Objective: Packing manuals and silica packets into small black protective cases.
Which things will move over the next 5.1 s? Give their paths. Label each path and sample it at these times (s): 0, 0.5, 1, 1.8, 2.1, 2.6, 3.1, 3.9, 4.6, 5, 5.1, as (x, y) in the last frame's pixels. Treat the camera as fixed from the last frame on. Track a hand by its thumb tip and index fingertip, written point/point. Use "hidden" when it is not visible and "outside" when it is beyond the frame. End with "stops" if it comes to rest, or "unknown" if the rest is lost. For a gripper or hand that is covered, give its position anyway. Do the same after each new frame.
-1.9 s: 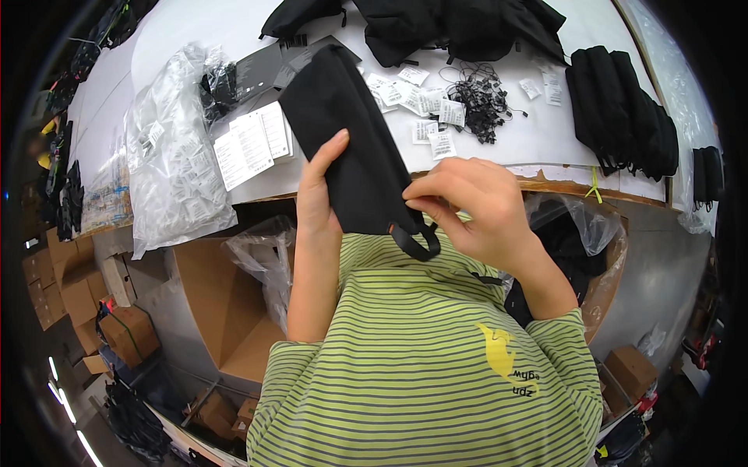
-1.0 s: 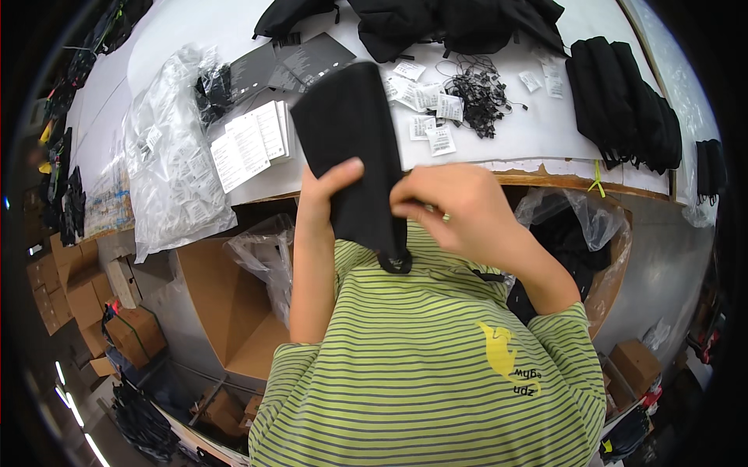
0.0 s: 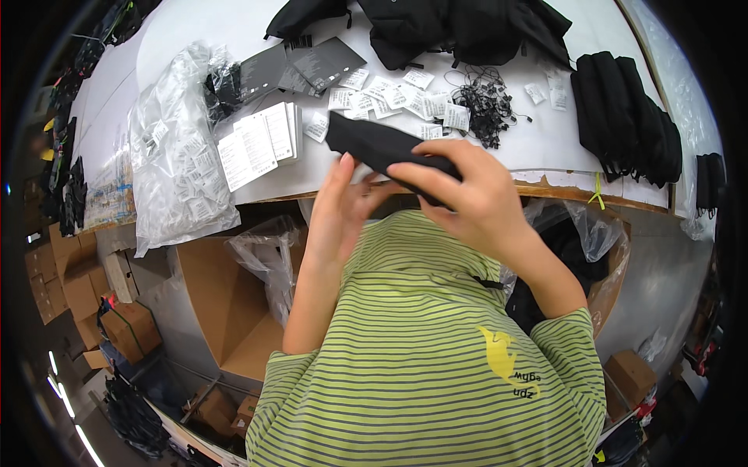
black zippered pouch: (392, 154) (428, 200) (662, 140) (669, 149) stops
black zippered pouch: (407, 28) (407, 28) (407, 28) (407, 28) (407, 28) (407, 28) (407, 28) (407, 28) (407, 28) (408, 16) (401, 11)
folded black-and-white manual tag: (247, 155) (247, 155) (246, 153) (238, 155) (224, 165) (253, 180) (382, 182) (390, 198) (423, 179) (446, 180) (448, 180)
black tag string: hidden hidden hidden (518, 122) (539, 142) (517, 128) (494, 156) (423, 174) (441, 177) (457, 175) (461, 174)
left hand: (350, 160)/(349, 140) (384, 202)/(379, 169) (225, 150)/(191, 145) (235, 154)/(204, 151) (219, 162)/(203, 158) (244, 170)/(232, 157) (405, 184)/(394, 165) (406, 191)/(400, 180) (412, 117)/(408, 117) (406, 20)/(390, 18) (399, 23)/(387, 16)
right hand: (425, 199)/(402, 171) (497, 214)/(482, 177) (664, 133)/(673, 128) (525, 125)/(531, 124) (569, 155)/(569, 150) (527, 137)/(533, 134) (482, 153)/(481, 155) (424, 185)/(428, 178) (439, 186)/(441, 190) (465, 186)/(464, 189) (468, 186)/(468, 191)

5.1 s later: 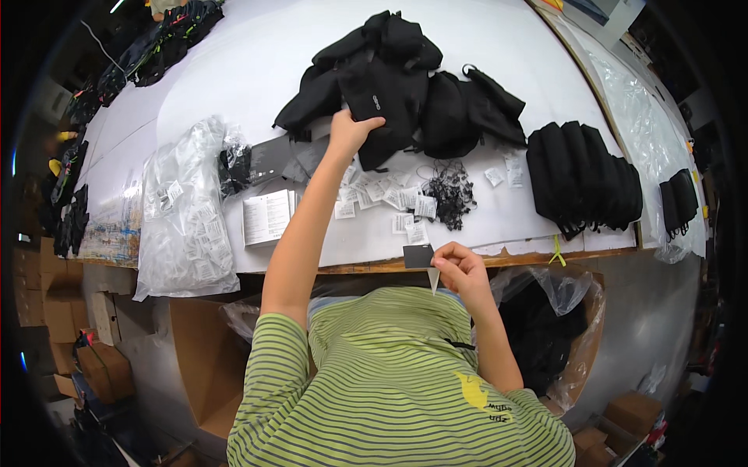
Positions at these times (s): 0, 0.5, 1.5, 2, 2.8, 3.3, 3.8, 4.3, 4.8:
black zippered pouch: (383, 112) (379, 192) (355, 216) (357, 218) (357, 218) (357, 218) (371, 247) (379, 247) (379, 260)
folded black-and-white manual tag: (420, 257) (435, 259) (386, 283) (387, 257) (387, 263) (398, 280) (412, 284) hidden hidden
black tag string: (429, 250) (444, 247) (368, 266) (386, 268) (382, 277) hidden hidden hidden hidden
left hand: (382, 122)/(372, 114) (383, 231)/(406, 208) (352, 269)/(351, 266) (371, 277)/(369, 273) (379, 284)/(376, 285) (394, 300)/(390, 297) (476, 429)/(521, 408) (383, 309)/(398, 290) (359, 287)/(373, 267)
right hand: (435, 260)/(436, 264) (449, 258)/(448, 261) (381, 271)/(380, 266) (402, 260)/(401, 257) (387, 269)/(391, 274) (404, 244)/(400, 256) (396, 247)/(397, 253) (421, 259)/(419, 251) (409, 267)/(406, 258)

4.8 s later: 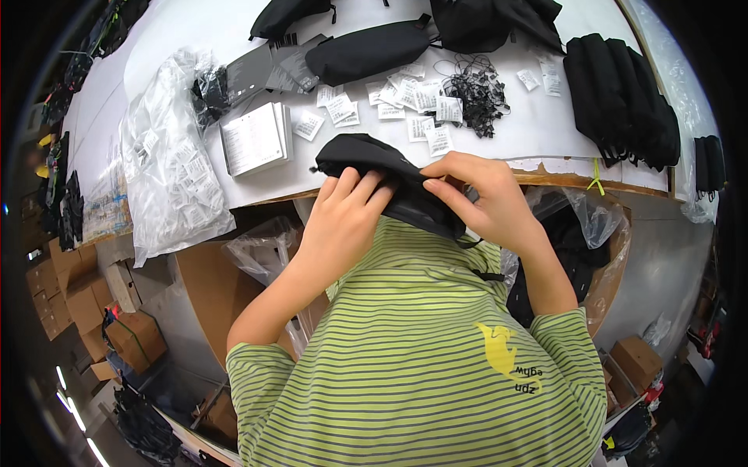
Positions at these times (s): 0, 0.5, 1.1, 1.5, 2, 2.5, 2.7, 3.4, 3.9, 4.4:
black zippered pouch: (392, 181) (395, 220) (385, 219) (379, 223) (380, 230) (386, 230) (389, 229) (343, 212) (351, 221) (386, 216)
folded black-and-white manual tag: hidden hidden hidden hidden hidden hidden hidden (395, 195) (516, 141) (470, 92)
black tag string: hidden hidden hidden hidden hidden hidden hidden hidden (453, 162) (466, 153)
left hand: (369, 212)/(385, 186) (386, 248)/(408, 226) (377, 239)/(390, 230) (361, 244)/(373, 237) (363, 244)/(374, 239) (362, 251)/(374, 235) (373, 267)/(383, 257) (320, 233)/(317, 219) (327, 242)/(323, 229) (373, 246)/(373, 232)
right hand: (431, 187)/(426, 175) (426, 227)/(426, 212) (417, 220)/(419, 211) (412, 234)/(408, 221) (415, 242)/(411, 235) (409, 233)/(394, 219) (421, 219)/(397, 204) (453, 220)/(443, 194) (521, 142)/(522, 143) (483, 80)/(466, 97)

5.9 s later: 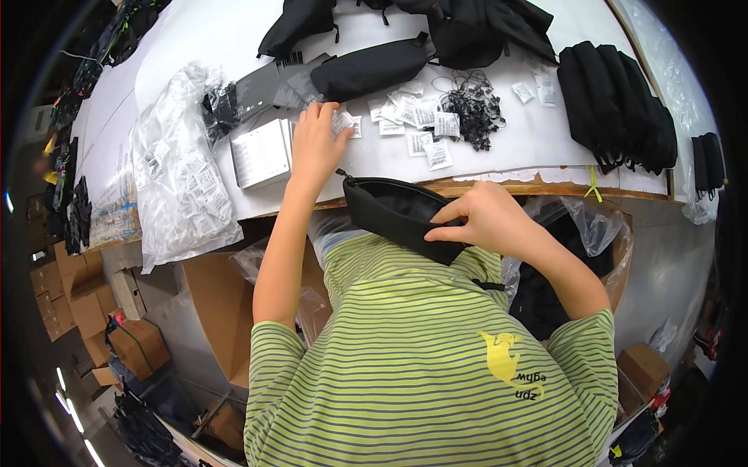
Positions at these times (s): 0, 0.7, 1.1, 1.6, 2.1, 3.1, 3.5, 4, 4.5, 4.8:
black zippered pouch: (403, 216) (389, 166) (351, 172) (400, 198) (364, 185) (396, 183) (391, 178) (400, 184) (403, 190) (502, 130)
white silica gel packet: (341, 121) (394, 164) hidden hidden hidden hidden hidden hidden hidden hidden
left hand: (349, 128)/(339, 110) (358, 177)/(329, 133) (331, 173)/(339, 154) (401, 188)/(395, 163) (341, 154)/(364, 147) (348, 201)/(299, 149) (336, 183)/(320, 160) (356, 189)/(345, 171) (331, 187)/(336, 182) (293, 176)/(301, 161)
right hand: (434, 239)/(439, 222) (436, 204)/(442, 188) (450, 165)/(440, 159) (427, 125)/(426, 107) (410, 207)/(416, 196) (439, 186)/(433, 141) (462, 162)/(467, 141) (467, 162)/(467, 140) (451, 191)/(444, 166) (557, 140)/(557, 123)

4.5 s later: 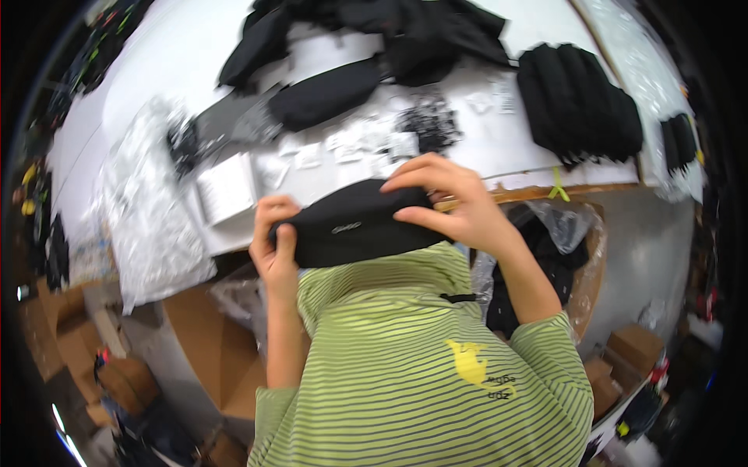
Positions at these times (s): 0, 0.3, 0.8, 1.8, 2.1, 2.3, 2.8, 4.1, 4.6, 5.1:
black zippered pouch: (356, 222) (453, 149) (629, 119) stops
folded black-and-white manual tag: (226, 189) (226, 189) (226, 189) (217, 237) (343, 208) (338, 204) (339, 208) (346, 219) stops
black tag string: hidden hidden hidden (466, 136) (479, 136) (482, 139) stops
black tag string: hidden hidden hidden hidden hidden hidden (486, 137) (351, 187) (356, 193) (350, 187)
left hand: (288, 224)/(294, 218) (252, 217)/(258, 199) (211, 214)/(176, 211) (227, 226)/(216, 205) (347, 233)/(347, 216) (333, 212)/(329, 205) (343, 219)/(337, 201) (344, 215)/(332, 182) (340, 217)/(330, 186) (345, 219)/(336, 190)
right hand: (405, 216)/(396, 192) (510, 149)/(509, 133) (612, 123)/(617, 111) (482, 140)/(488, 140) (506, 151)/(510, 146) (512, 157)/(513, 148) (511, 162)/(512, 158) (357, 196)/(361, 187) (360, 204)/(365, 194) (356, 199)/(364, 187)

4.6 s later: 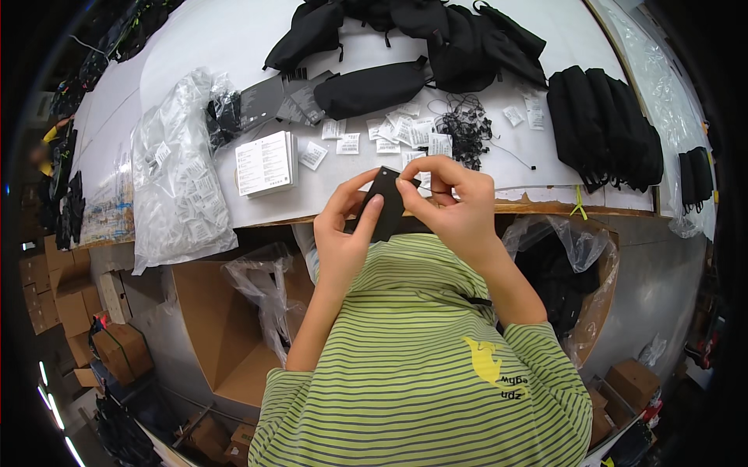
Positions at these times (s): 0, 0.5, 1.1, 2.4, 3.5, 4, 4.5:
black zippered pouch: hidden hidden hidden (361, 41) (397, 199) (399, 190) (408, 187)
folded black-and-white manual tag: (383, 203) (381, 204) (399, 219) (411, 222) hidden (391, 149) (443, 151)
black tag string: (401, 176) (394, 172) (409, 183) (438, 195) (398, 175) (427, 163) (461, 150)
left hand: (379, 200)/(373, 170) (383, 202)/(381, 172) (391, 208)/(391, 184) (352, 22)/(361, 14) (377, 162)/(375, 160) (372, 163)/(369, 155) (375, 149)/(374, 143)
right hand: (403, 187)/(409, 178) (398, 184)/(407, 174) (405, 191)/(405, 186) (444, 197)/(439, 201) (416, 193)/(418, 180) (407, 184)/(411, 169) (476, 158)/(473, 145)

